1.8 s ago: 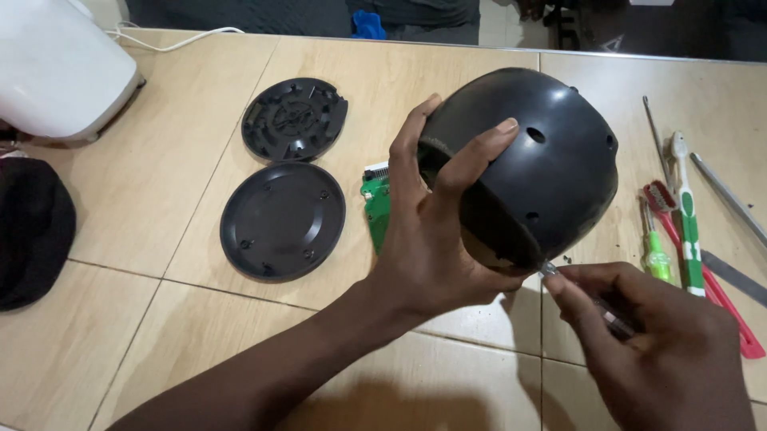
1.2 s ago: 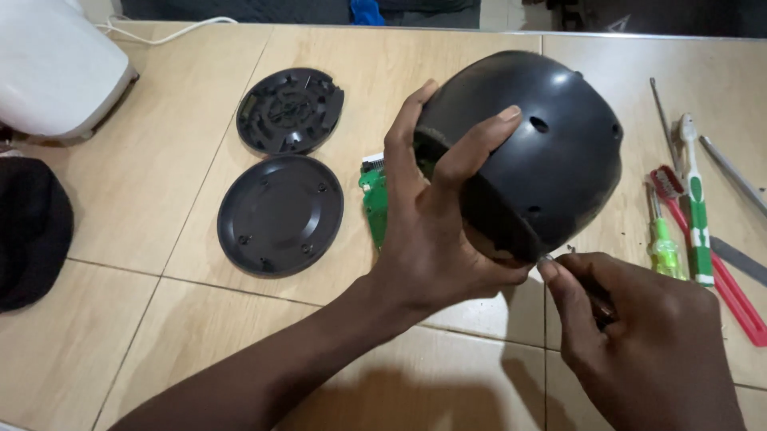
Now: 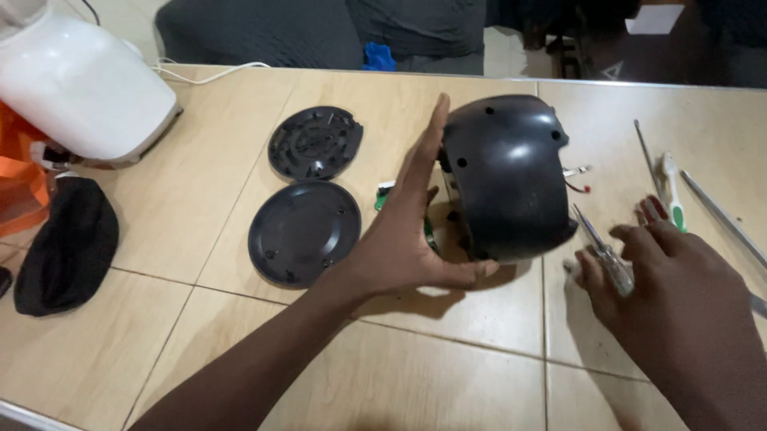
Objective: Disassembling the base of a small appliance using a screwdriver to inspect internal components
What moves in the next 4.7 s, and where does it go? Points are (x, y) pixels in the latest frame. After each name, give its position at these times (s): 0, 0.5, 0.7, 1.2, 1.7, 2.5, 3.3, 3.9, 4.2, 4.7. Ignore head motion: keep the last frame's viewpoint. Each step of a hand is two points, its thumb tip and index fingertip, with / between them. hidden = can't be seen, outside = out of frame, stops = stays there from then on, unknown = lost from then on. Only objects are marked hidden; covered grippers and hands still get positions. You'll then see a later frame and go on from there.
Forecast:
black rounded appliance housing: (506, 177) (536, 168) (532, 168) (521, 168) (510, 167) (512, 170) (521, 169) (522, 166) (514, 168) (496, 185)
clear-handled tester screwdriver: (606, 257) (635, 255) stops
left hand: (496, 270)/(440, 105) (510, 250)/(483, 161) (493, 247)/(482, 202) (486, 250)/(462, 216) (493, 255)/(467, 230) (494, 256)/(466, 228) (476, 249)/(455, 225) (481, 244)/(459, 217) (522, 264)/(455, 186) (482, 255)/(444, 153)
right hand: (584, 264)/(612, 243) (546, 248)/(586, 195) (539, 248)/(588, 199) (507, 265)/(576, 197) (491, 255)/(558, 180) (501, 260)/(586, 189) (533, 257)/(583, 201) (526, 259)/(581, 201) (519, 264)/(552, 214) (579, 256)/(589, 243)

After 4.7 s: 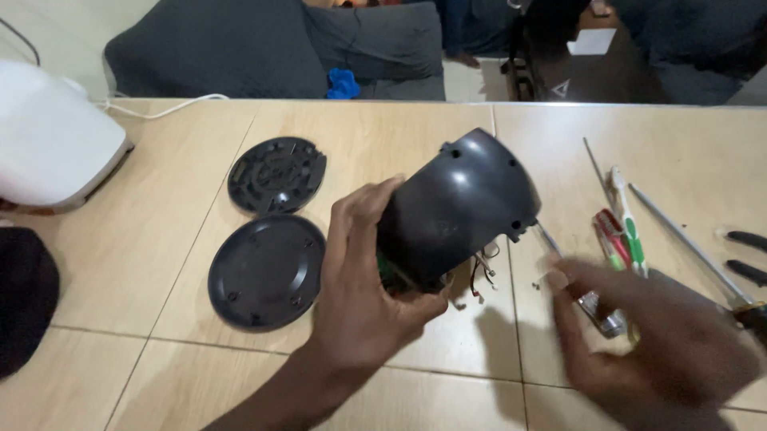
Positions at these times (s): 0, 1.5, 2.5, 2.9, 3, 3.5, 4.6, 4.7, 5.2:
black rounded appliance housing: (457, 211) (484, 226) (495, 236) (493, 221) (498, 219) (490, 217) (493, 210) stops
left hand: (449, 282)/(402, 182) (451, 285)/(430, 176) (440, 276)/(464, 211) (510, 320)/(489, 287) (512, 318)/(489, 281) (483, 297)/(462, 291) (472, 291)/(455, 281) (474, 290)/(457, 280) (469, 289)/(449, 276)
right hand: (543, 276)/(550, 263) (531, 281)/(575, 197) (519, 311)/(564, 200) (495, 306)/(586, 203) (488, 311)/(591, 203) (487, 313)/(555, 237) (494, 306)/(553, 241) stops

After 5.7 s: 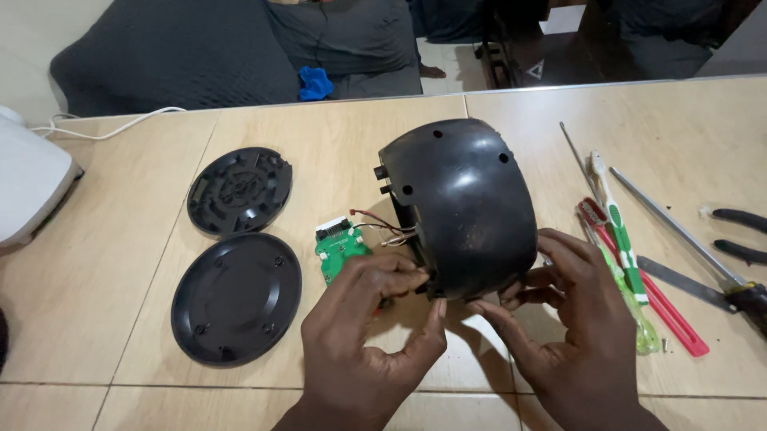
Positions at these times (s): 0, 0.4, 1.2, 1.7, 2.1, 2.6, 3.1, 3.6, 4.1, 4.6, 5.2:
black rounded appliance housing: (461, 208) (461, 205) (458, 205) (457, 201) (459, 205) (456, 208) (454, 207) (454, 207) (451, 207) (447, 205) (437, 209)
left hand: (440, 299)/(419, 285) (437, 299)/(419, 272) (436, 295)/(420, 273) (421, 289)/(421, 266) (418, 289)/(414, 261) (420, 291)/(413, 269) (422, 294)/(415, 272) (421, 294)/(414, 272) (415, 291)/(403, 262) (414, 294)/(390, 260) (429, 306)/(396, 283)
right hand: (480, 308)/(529, 238) (483, 299)/(529, 237) (487, 295)/(528, 240) (490, 286)/(522, 240) (489, 286)/(531, 238) (496, 282)/(535, 237) (495, 281)/(535, 237) (494, 283)/(532, 237) (489, 290)/(534, 236) (470, 291)/(512, 246) (469, 288)/(513, 235)

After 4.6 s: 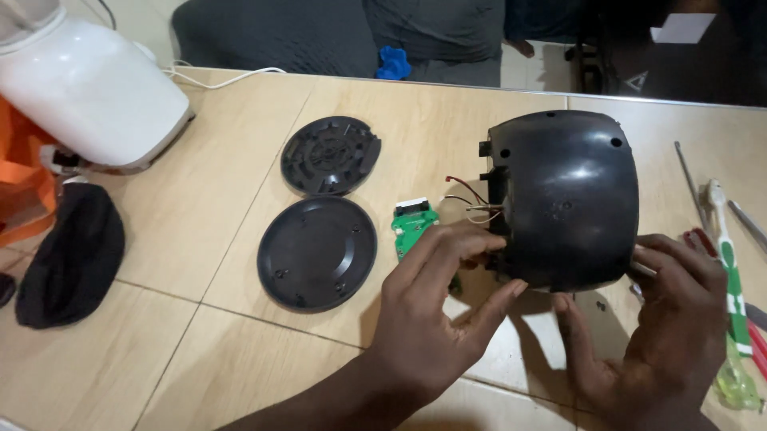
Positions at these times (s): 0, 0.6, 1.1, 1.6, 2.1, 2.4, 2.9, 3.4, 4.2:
black rounded appliance housing: (563, 201) (556, 204) (565, 216) (559, 218) (536, 203) (530, 208) (530, 213) (529, 211) (570, 221)
left hand: (520, 282)/(502, 244) (530, 297)/(501, 268) (535, 310)/(514, 285) (535, 319)/(505, 279) (566, 335)/(465, 224) (514, 295)/(457, 211) (506, 299)/(465, 212) (536, 305)/(466, 214) (562, 317)/(506, 261)
right hand: (559, 294)/(619, 257) (564, 290)/(633, 245) (567, 306)/(644, 257) (551, 311)/(621, 259) (533, 303)/(561, 283) (524, 320)/(523, 297) (519, 325)/(520, 303) (532, 329)/(542, 295) (636, 347)/(642, 309)

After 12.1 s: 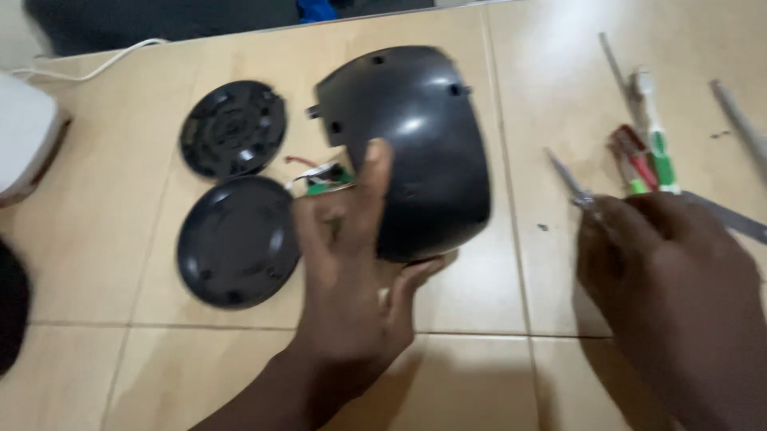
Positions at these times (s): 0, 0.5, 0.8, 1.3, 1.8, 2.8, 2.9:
black rounded appliance housing: (410, 153) (424, 151) (424, 153) (419, 154) (414, 156) (430, 164) (430, 162)
clear-handled tester screwdriver: (588, 207) (630, 293) (614, 301) (600, 299) (609, 299) (559, 294) (552, 294)
left hand: (437, 255)/(376, 157) (441, 254)/(401, 161) (440, 251)/(404, 168) (436, 255)/(398, 168) (432, 257)/(384, 165) (464, 273)/(381, 175) (471, 271)/(383, 172)
right hand: (593, 231)/(594, 219) (654, 324)/(634, 278) (635, 332)/(622, 279) (602, 357)/(597, 284) (649, 318)/(614, 286) (584, 329)/(572, 291) (576, 327)/(569, 286)

